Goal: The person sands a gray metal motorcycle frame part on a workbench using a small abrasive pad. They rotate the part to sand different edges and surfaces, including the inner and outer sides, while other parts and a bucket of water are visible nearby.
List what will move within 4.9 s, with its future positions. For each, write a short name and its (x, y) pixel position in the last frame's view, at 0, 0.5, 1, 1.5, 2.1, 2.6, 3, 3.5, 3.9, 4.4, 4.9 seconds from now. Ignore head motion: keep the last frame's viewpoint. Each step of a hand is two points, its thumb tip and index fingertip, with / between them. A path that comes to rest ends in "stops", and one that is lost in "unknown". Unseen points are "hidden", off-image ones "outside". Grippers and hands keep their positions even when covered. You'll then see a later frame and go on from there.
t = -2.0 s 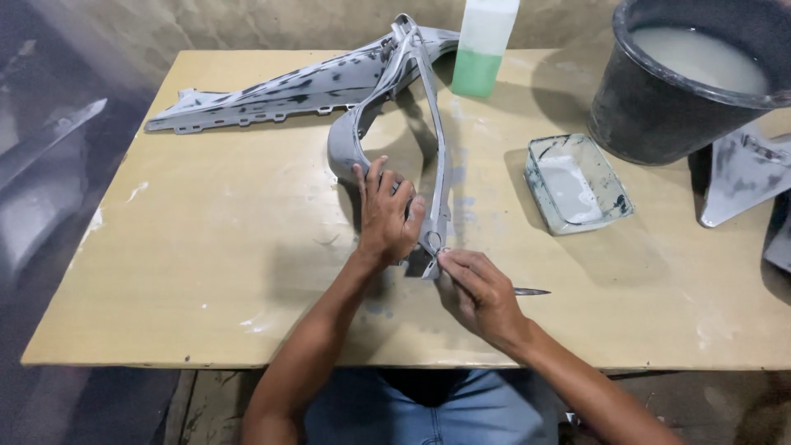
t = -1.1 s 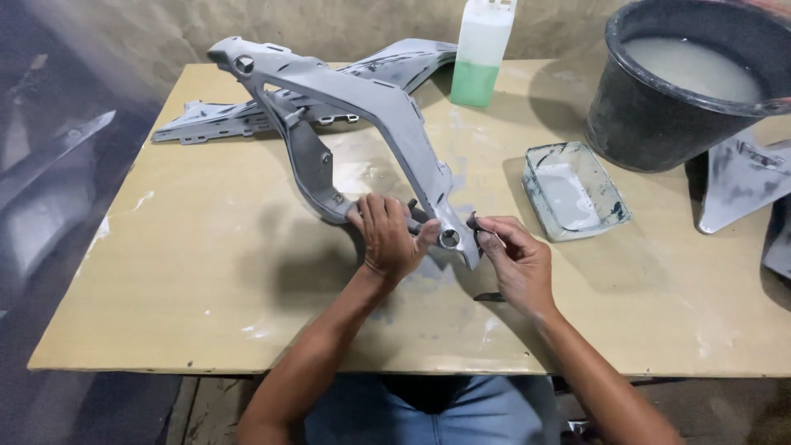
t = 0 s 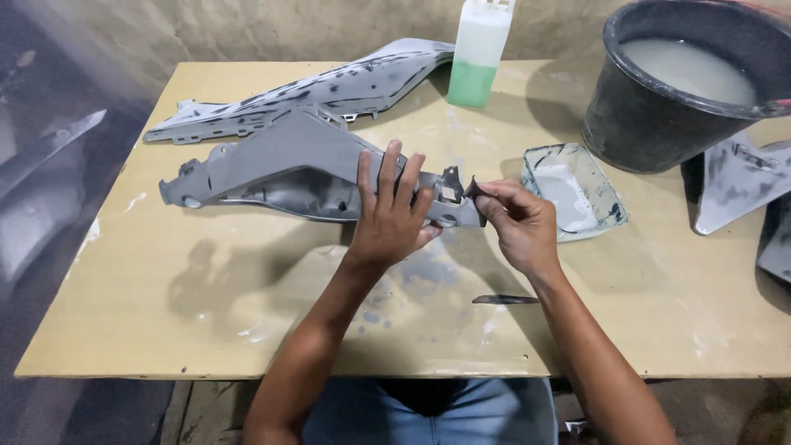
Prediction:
gray motorcycle frame part: (311, 169) (340, 138) (343, 134) (343, 131) (349, 129) (348, 131) (351, 128) (349, 120) (351, 125) (368, 131) (376, 127)
small piece of sandpaper: (472, 189) (459, 231) (461, 241) (455, 227) (445, 235) (447, 238) (442, 236) (443, 236) (446, 225) (471, 228) (468, 240)
left hand: (434, 218)/(425, 188) (443, 218)/(430, 182) (442, 239)/(437, 195) (440, 229)/(458, 191) (420, 226)/(413, 152) (441, 246)/(415, 155) (452, 195)/(377, 130) (424, 179)/(377, 107) (434, 181)/(421, 121) (440, 240)/(466, 168) (427, 228)/(472, 184)
right hand: (479, 198)/(481, 184) (465, 253)/(449, 241) (465, 264)/(455, 247) (460, 251)/(453, 232) (440, 249)/(441, 233) (446, 250)/(444, 237) (440, 254)/(439, 239) (445, 260)/(436, 243) (447, 246)/(440, 231) (467, 243)/(465, 231) (468, 263)/(464, 246)

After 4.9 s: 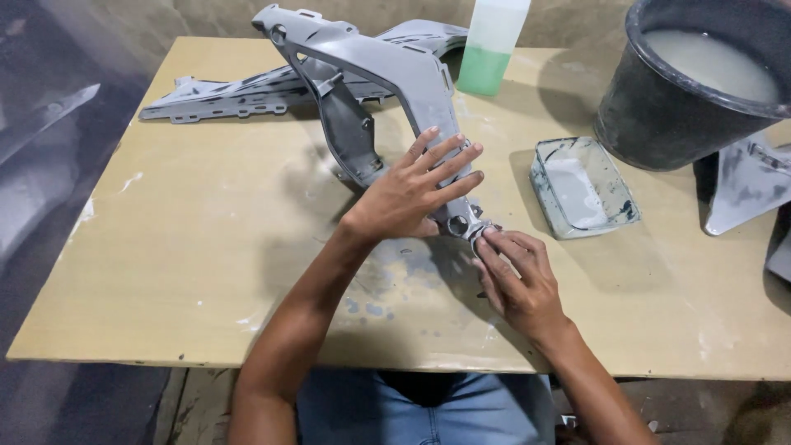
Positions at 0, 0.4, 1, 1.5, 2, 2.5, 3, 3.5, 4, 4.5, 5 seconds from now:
gray motorcycle frame part: (383, 114) (386, 119) (381, 116) (375, 118) (327, 150) (338, 160) (347, 164) (353, 170) (351, 168) (344, 160) (346, 172)
small piece of sandpaper: (480, 235) (462, 254) (463, 255) (465, 245) (556, 170) (553, 185) (516, 142) (505, 145) (515, 142) (516, 125) (502, 124)
left hand: (433, 221)/(482, 176) (419, 232)/(463, 205) (421, 234)/(459, 206) (430, 234)/(455, 208) (454, 178)/(440, 189) (462, 152)/(439, 157) (495, 154)/(446, 144) (479, 164)/(464, 130) (493, 166)/(459, 139) (442, 153)/(453, 119) (460, 150)/(465, 116)
right hand: (478, 258)/(475, 241) (468, 280)/(457, 261) (466, 278)/(459, 263) (470, 262)/(465, 245) (553, 175)/(551, 162) (557, 188)/(551, 183) (524, 162)/(509, 146) (516, 175)/(495, 154) (523, 158)/(508, 143) (522, 145)/(511, 130) (512, 154)/(492, 130)

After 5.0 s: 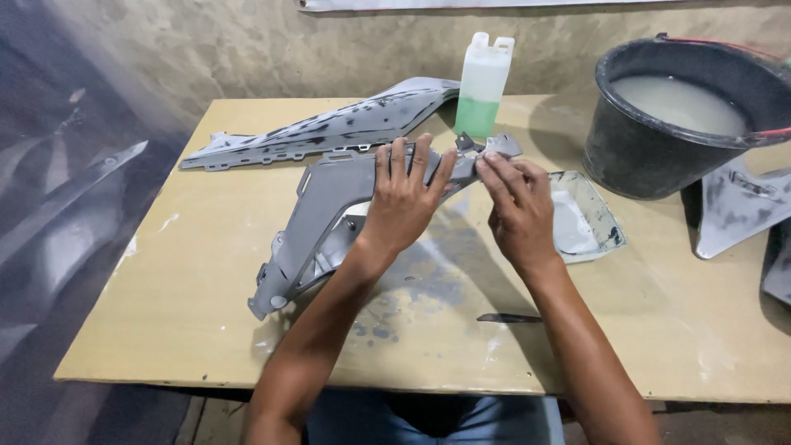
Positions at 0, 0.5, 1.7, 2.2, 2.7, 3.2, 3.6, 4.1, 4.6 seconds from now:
small piece of sandpaper: (483, 156) (483, 166) (512, 160) (503, 163) (496, 166) (494, 165) (496, 163) (496, 162) (505, 159)
left hand: (451, 180)/(453, 150) (456, 184)/(457, 153) (461, 191)/(463, 164) stops
right hand: (495, 181)/(475, 161) (494, 193)/(471, 170) (521, 179)/(507, 157) (514, 186)/(494, 161) (508, 189)/(486, 167) (502, 188)/(482, 165) (500, 188)/(483, 167) (503, 183)/(487, 162) (514, 180)/(500, 157)

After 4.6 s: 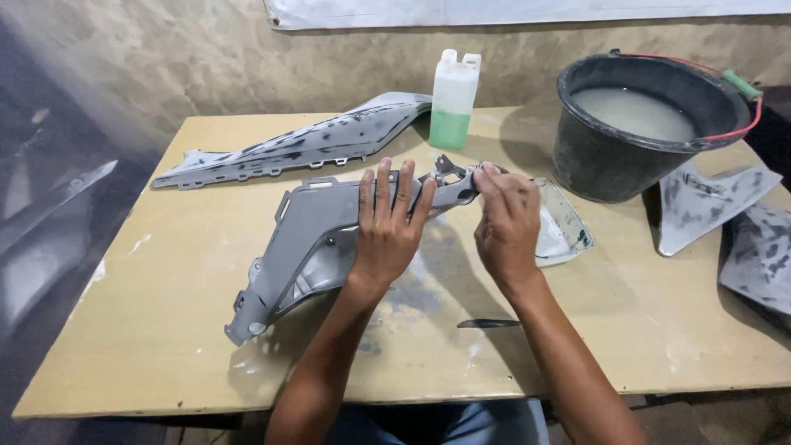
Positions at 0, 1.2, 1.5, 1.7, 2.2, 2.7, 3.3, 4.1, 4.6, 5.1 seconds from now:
small piece of sandpaper: (477, 171) (470, 173) (478, 172) (481, 190) (484, 196) (474, 217) (455, 222) (477, 232) stops
left hand: (435, 202)/(433, 176) (433, 208)/(433, 184) (433, 210)/(432, 185) (434, 212)/(433, 187) (445, 230)/(425, 192) (461, 234)/(421, 197) (464, 247)/(431, 188) (460, 250)/(423, 182) stops
right hand: (487, 191)/(471, 169) (477, 194)/(459, 174) (479, 194)/(467, 173) (481, 209)/(474, 195) (489, 203)/(491, 181) (485, 221)/(477, 195) (459, 219)/(471, 228) (485, 231)/(485, 221) stops

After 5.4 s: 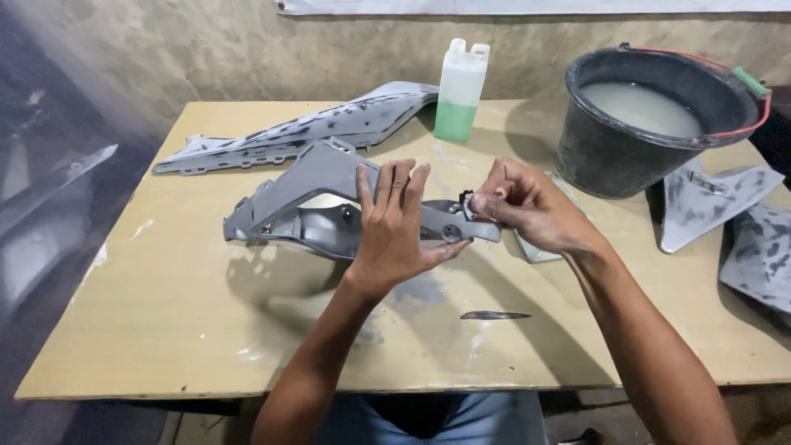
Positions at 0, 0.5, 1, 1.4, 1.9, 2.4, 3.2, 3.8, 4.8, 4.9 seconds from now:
small piece of sandpaper: (470, 205) (470, 202) (467, 207) (469, 206) (474, 208) (483, 213) (480, 221) (480, 221) (481, 225) (487, 238)
left hand: (463, 239)/(430, 164) (462, 234)/(427, 162) (464, 237)/(432, 156) (466, 238)/(438, 158) (474, 243)/(449, 164) (475, 250)/(454, 165) (474, 252)/(458, 170) (472, 249)/(454, 159) (469, 248)/(445, 157) (460, 243)/(428, 150)
right hand: (480, 205)/(482, 199) (479, 200)/(482, 193) (477, 208)/(480, 199) (477, 205)/(480, 200) (483, 205)/(486, 202) (492, 212)/(495, 207) (488, 222)/(490, 214) (484, 221)/(487, 211) (487, 228)/(492, 215) (493, 249)/(497, 235)

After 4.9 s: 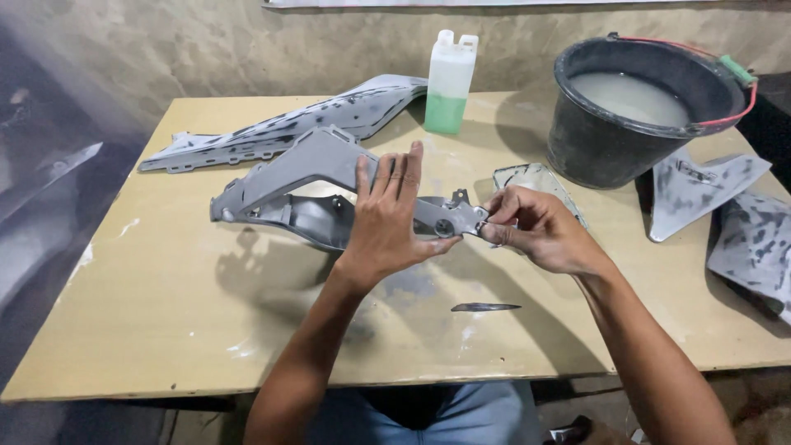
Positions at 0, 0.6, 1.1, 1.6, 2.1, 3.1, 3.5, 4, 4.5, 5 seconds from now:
gray motorcycle frame part: (344, 187) (344, 190) (354, 179) (376, 175) (396, 168) (407, 163) (408, 161) (407, 154) (390, 151) (391, 147)
small piece of sandpaper: (481, 229) (483, 218) (473, 232) (470, 247) (475, 242) (460, 278) (457, 276) (453, 252) (435, 264) (434, 267)
left hand: (455, 234)/(420, 142) (458, 239)/(434, 149) (460, 251)/(457, 152) (460, 273)/(481, 176) (461, 273)/(472, 186) (448, 275)/(460, 212) (446, 274)/(445, 211) (445, 273)/(443, 214) (431, 261)/(425, 210) (431, 245)/(423, 191)
right hand: (487, 239)/(491, 226) (490, 215)/(495, 207) (480, 234)/(487, 228) (476, 249)/(481, 245) (482, 241)/(489, 240) (462, 284)/(470, 276) (456, 279)/(465, 272) (451, 252)/(460, 253) (437, 265)/(447, 261) (430, 274)/(437, 264)

